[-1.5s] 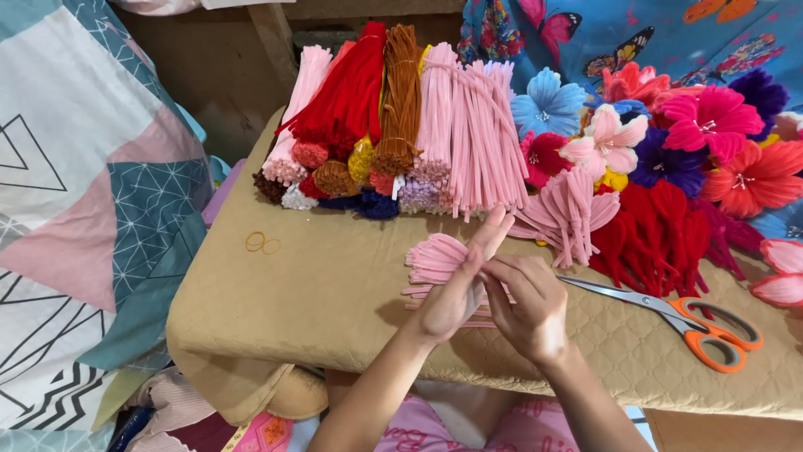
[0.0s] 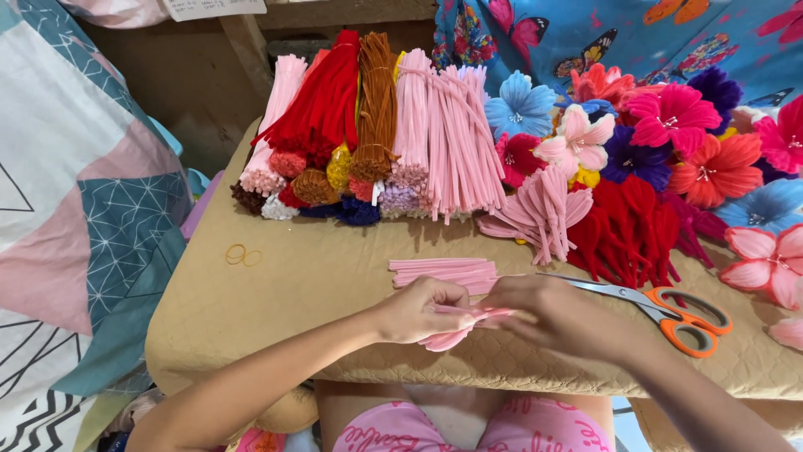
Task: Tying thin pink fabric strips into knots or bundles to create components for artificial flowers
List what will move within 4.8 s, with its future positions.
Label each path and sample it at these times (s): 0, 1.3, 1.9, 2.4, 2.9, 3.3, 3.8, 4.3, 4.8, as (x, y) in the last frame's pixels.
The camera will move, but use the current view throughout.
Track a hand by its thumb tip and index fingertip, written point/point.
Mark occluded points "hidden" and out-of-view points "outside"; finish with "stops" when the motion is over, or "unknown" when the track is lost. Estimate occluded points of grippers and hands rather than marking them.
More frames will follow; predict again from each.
pink pipe-cleaner petal: (454, 326) (449, 263) (454, 267) (459, 272) (461, 238) (462, 210) (471, 221) (483, 203) (554, 191)
left hand: (469, 319)/(459, 331) (442, 264)/(426, 270) (452, 267)/(441, 277) (448, 285)/(443, 287) (444, 283)/(431, 281) (478, 238)/(453, 190) (480, 203)/(470, 202) (498, 222)/(495, 236) (488, 234)/(490, 254)
right hand: (493, 316)/(480, 319) (462, 278)/(460, 273) (467, 269)/(465, 272) (465, 276)/(465, 272) (461, 277)/(463, 276) (474, 242)/(476, 241) (478, 252)/(481, 252) (486, 242)/(490, 236) (576, 176)/(568, 187)

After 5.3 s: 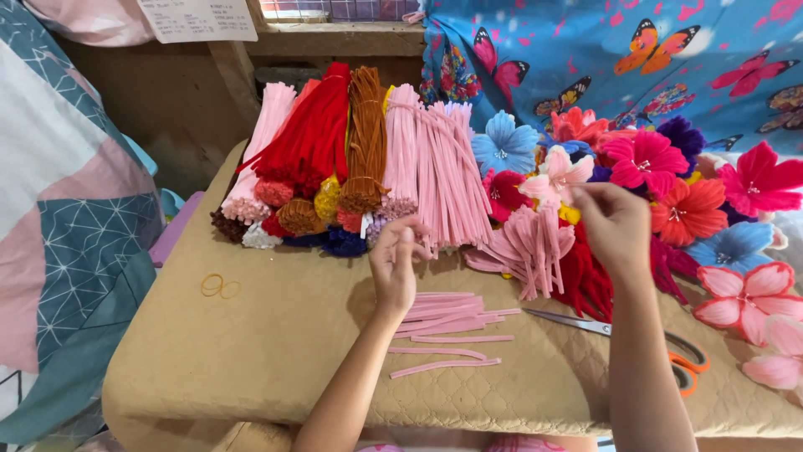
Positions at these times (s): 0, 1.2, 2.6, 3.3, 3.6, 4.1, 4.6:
long pink pipe cleaner: hidden (465, 179) (476, 240) (461, 234) (435, 209) (428, 208) (470, 205)
left hand: (408, 231)/(424, 224) (433, 160)/(453, 162) (477, 209)/(488, 216) (454, 195)/(467, 208) (405, 192)/(416, 182) (395, 193)/(405, 182) (437, 206)/(442, 200)
right hand: (575, 192)/(573, 187) (491, 222)/(490, 214) (482, 213)/(483, 203) (469, 222)/(466, 203) (456, 243)/(470, 217) (469, 231)/(470, 223) (511, 209)/(512, 207)

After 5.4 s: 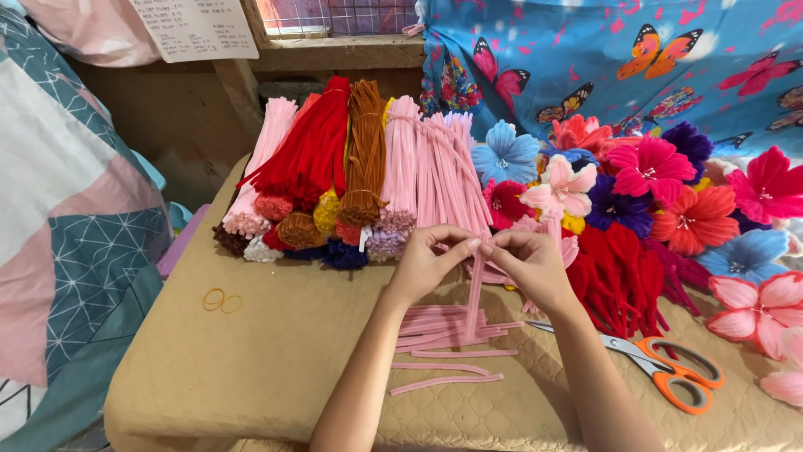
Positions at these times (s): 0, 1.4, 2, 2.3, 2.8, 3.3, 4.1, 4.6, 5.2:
long pink pipe cleaner: (477, 279) (476, 253) (477, 303) (481, 302) (488, 259) (485, 257) (487, 257) (477, 193) (473, 197)
left hand: (482, 245)/(483, 238) (472, 240)/(476, 242) (470, 266)/(472, 266) (491, 264)/(477, 252) (488, 250)/(486, 250) (480, 258)/(481, 258) (480, 259)/(479, 258) (440, 224)/(441, 218) (432, 223)/(433, 219)
right hand: (482, 250)/(479, 251) (480, 240)/(473, 237) (481, 261)/(476, 262) (492, 246)/(488, 246) (497, 240)/(493, 241) (494, 250)/(489, 254) (500, 254)/(491, 252) (471, 273)/(469, 266) (449, 315)/(449, 309)

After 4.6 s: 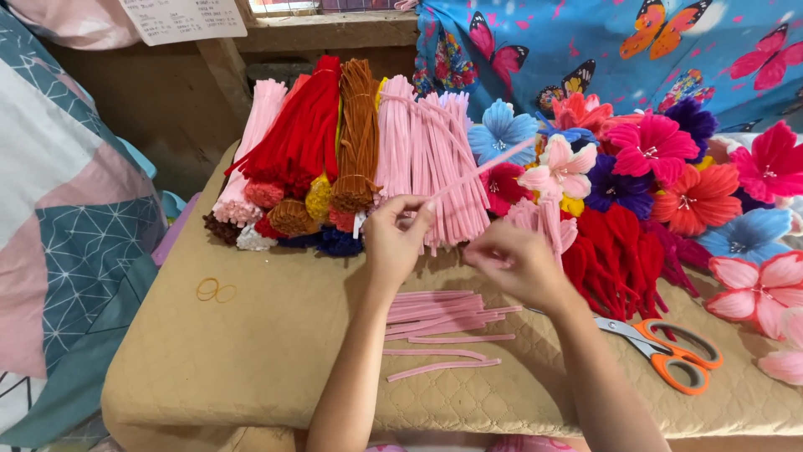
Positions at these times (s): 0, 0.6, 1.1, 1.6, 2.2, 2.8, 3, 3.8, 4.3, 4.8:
long pink pipe cleaner: (470, 176) (467, 180) (466, 181) (467, 198) (468, 227) (468, 234) (468, 235) (467, 234) (469, 244) (464, 234)
short pink pipe cleaner: hidden hidden (443, 280) (477, 258) (476, 222) (476, 232) (477, 232) (473, 260) (485, 263) (477, 265)
left hand: (433, 209)/(434, 202) (425, 209)/(425, 204) (424, 206)/(425, 202) (441, 218)/(442, 211) (466, 238)/(469, 232) (472, 244)/(477, 237) (476, 252)/(479, 243) (468, 246)/(474, 244) (473, 255)/(470, 252) (473, 245)/(479, 242)
right hand: (466, 259)/(463, 252) (444, 301)/(445, 296) (454, 300)/(448, 290) (478, 262)/(480, 263) (478, 227)/(478, 228) (482, 235)/(475, 235) (483, 238)/(475, 237) (482, 232)/(466, 226) (483, 243)/(482, 249) (484, 240)/(472, 232)

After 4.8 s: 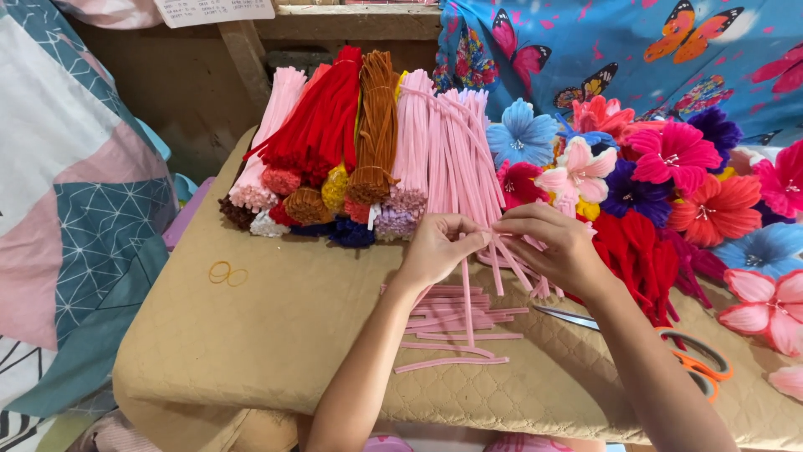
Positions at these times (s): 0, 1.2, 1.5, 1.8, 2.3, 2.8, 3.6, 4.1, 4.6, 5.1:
long pink pipe cleaner: (484, 232) (485, 237) (484, 234) (490, 238) (501, 222) (512, 220) (519, 232) (501, 230) (499, 233) (503, 238)
short pink pipe cleaner: (496, 264) (492, 255) (491, 257) (495, 249) (475, 282) (465, 269) (479, 271) (496, 256) (497, 257) (498, 267)
left hand: (493, 244)/(499, 241) (491, 248)/(489, 243) (488, 247)/(486, 242) (492, 246)/(490, 245) (486, 231)/(487, 234) (482, 237)/(482, 215) (495, 242)/(497, 227) (493, 238)/(493, 235) (493, 234)/(492, 235) (494, 243)/(495, 242)
right hand: (503, 239)/(493, 230) (507, 231)/(494, 222) (507, 237)/(494, 227) (505, 235)/(496, 236) (485, 247)/(494, 232) (494, 238)/(494, 242) (494, 241)/(487, 243) (506, 229)/(504, 225) (503, 231)/(498, 230) (511, 236)/(503, 238)

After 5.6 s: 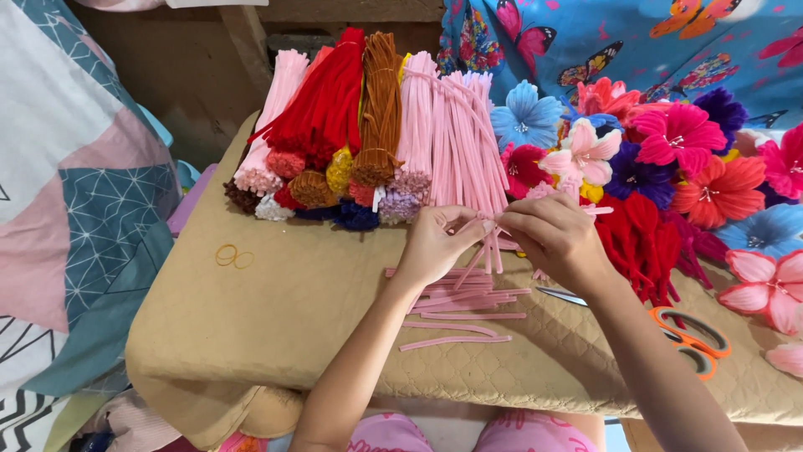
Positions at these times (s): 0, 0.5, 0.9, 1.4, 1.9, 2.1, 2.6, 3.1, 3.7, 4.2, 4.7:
long pink pipe cleaner: (497, 220) (484, 201) (480, 202) (474, 227) (470, 225) (471, 227) (470, 229) (470, 227) (466, 228) (468, 244) (465, 240)
short pink pipe cleaner: (492, 247) (444, 242) (439, 244) (458, 257) (449, 241) (448, 240) (447, 240) (446, 240) (438, 237) (444, 249) (440, 247)
short pink pipe cleaner: hidden hidden (449, 278) (472, 243) (472, 233) (474, 233) (474, 232) (470, 235) (462, 254) (462, 265) (458, 260)
left hand: (490, 227)/(491, 221) (445, 225)/(444, 218) (436, 226)/(437, 219) (462, 246)/(460, 233) (466, 250)/(457, 211) (466, 249)/(455, 205) (471, 244)/(453, 200) (466, 244)/(447, 199) (459, 244)/(439, 190) (460, 254)/(454, 210) (458, 252)/(447, 208)
right hand: (510, 220)/(502, 220) (531, 228)/(524, 217) (474, 285)/(465, 279) (478, 233)/(474, 227) (476, 221)/(474, 220) (475, 220)/(474, 218) (471, 217)/(470, 216) (471, 221)/(473, 206) (474, 234)/(461, 224) (474, 244)/(469, 248) (471, 240)/(467, 244)

